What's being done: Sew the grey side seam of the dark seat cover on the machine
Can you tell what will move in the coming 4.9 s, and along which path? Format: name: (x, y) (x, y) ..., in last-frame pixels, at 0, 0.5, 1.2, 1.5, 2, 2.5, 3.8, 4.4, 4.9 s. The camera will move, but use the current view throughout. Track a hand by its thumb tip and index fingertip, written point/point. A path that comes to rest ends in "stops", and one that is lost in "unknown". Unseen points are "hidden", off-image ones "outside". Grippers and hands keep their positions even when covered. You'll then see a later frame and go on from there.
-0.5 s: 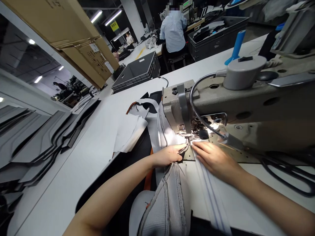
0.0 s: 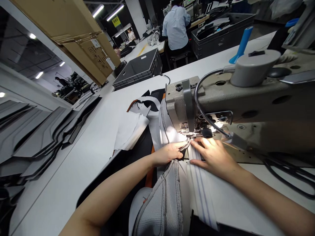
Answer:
dark seat cover with grey backing and orange stripe: (152, 156) (154, 155) (151, 162) (151, 164) (152, 158) (150, 151) (151, 154) (144, 152) (146, 148)
white fabric strip with blue lines: (201, 189) (200, 190) (205, 189) (205, 187) (208, 181) (209, 181) (209, 174) (197, 210) (208, 206)
left hand: (187, 158)/(198, 145) (187, 159)/(199, 145) (190, 159)/(194, 154) (188, 159)/(190, 163) (191, 154)/(190, 156) (183, 147)/(185, 152) (183, 139)/(183, 139) (176, 139)/(177, 145) (169, 158)/(180, 146)
right hand: (191, 159)/(191, 142) (189, 158)/(191, 140) (198, 153)/(190, 144) (197, 150)/(188, 142) (197, 146)/(191, 139) (201, 146)/(196, 144) (195, 149)/(193, 142) (191, 185)/(175, 170) (184, 174)/(184, 178)

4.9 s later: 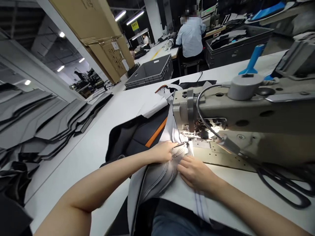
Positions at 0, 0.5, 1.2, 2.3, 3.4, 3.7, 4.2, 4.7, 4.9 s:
dark seat cover with grey backing and orange stripe: (150, 143) (150, 137) (147, 138) (149, 136) (149, 138) (149, 137) (149, 135) stops
white fabric strip with blue lines: (199, 200) (193, 161) (198, 186) (201, 184) (202, 191) (201, 188) (201, 184) stops
left hand: (169, 154)/(180, 146) (185, 170)/(187, 165) (186, 162)/(187, 142) (177, 170)/(180, 152) (188, 173)/(189, 158) (189, 171)/(188, 157) (189, 162)/(189, 154) (184, 154)/(183, 138) (185, 154)/(184, 143)
right hand: (181, 170)/(181, 174) (175, 191)/(175, 186) (194, 150)/(191, 147) (196, 150)/(198, 153) (203, 154)/(197, 148) (195, 152)/(189, 147) (200, 151)/(191, 144) (198, 148)/(194, 144) (195, 147)/(192, 145)

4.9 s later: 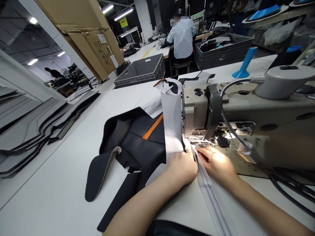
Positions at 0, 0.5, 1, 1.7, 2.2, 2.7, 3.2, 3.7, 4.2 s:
dark seat cover with grey backing and orange stripe: (146, 140) (146, 143) (147, 143) (146, 151) (146, 149) (146, 146) (145, 141) (147, 140) (148, 147)
white fabric strip with blue lines: (211, 195) (212, 195) (213, 196) (219, 205) (219, 204) (213, 204) (208, 202) (204, 192) (218, 204)
left hand: (191, 162)/(187, 148) (195, 162)/(190, 148) (194, 178)/(191, 154) (198, 198)/(199, 168) (197, 195)/(195, 165) (197, 182)/(193, 158) (199, 176)/(195, 155) (180, 192)/(189, 163) (208, 195)/(204, 166)
right hand: (201, 153)/(196, 150) (203, 155)/(194, 149) (202, 162)/(195, 154) (201, 159)/(205, 158) (205, 159)/(200, 153) (200, 159)/(196, 150) (201, 159)/(192, 151) (202, 156)/(201, 157) (206, 169)/(213, 173)

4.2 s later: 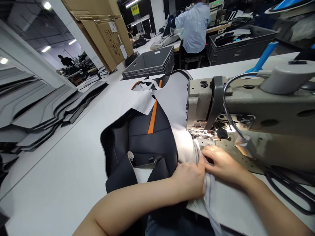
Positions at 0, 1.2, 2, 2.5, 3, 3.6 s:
dark seat cover with grey backing and orange stripe: (151, 135) (148, 133) (149, 128) (149, 124) (150, 118) (151, 120)
white fabric strip with blue lines: (209, 190) (201, 186) (195, 187) (198, 186) (205, 183) (201, 183)
left hand: (201, 181)/(201, 157) (192, 168)/(192, 149) (189, 178)/(189, 160) (190, 164)/(192, 147) (190, 147)/(191, 144) (190, 148)/(190, 147)
right hand: (203, 160)/(209, 164) (197, 151)/(192, 144) (201, 177)/(195, 175) (197, 153)/(191, 146) (194, 153)/(190, 144) (193, 158)/(190, 147)

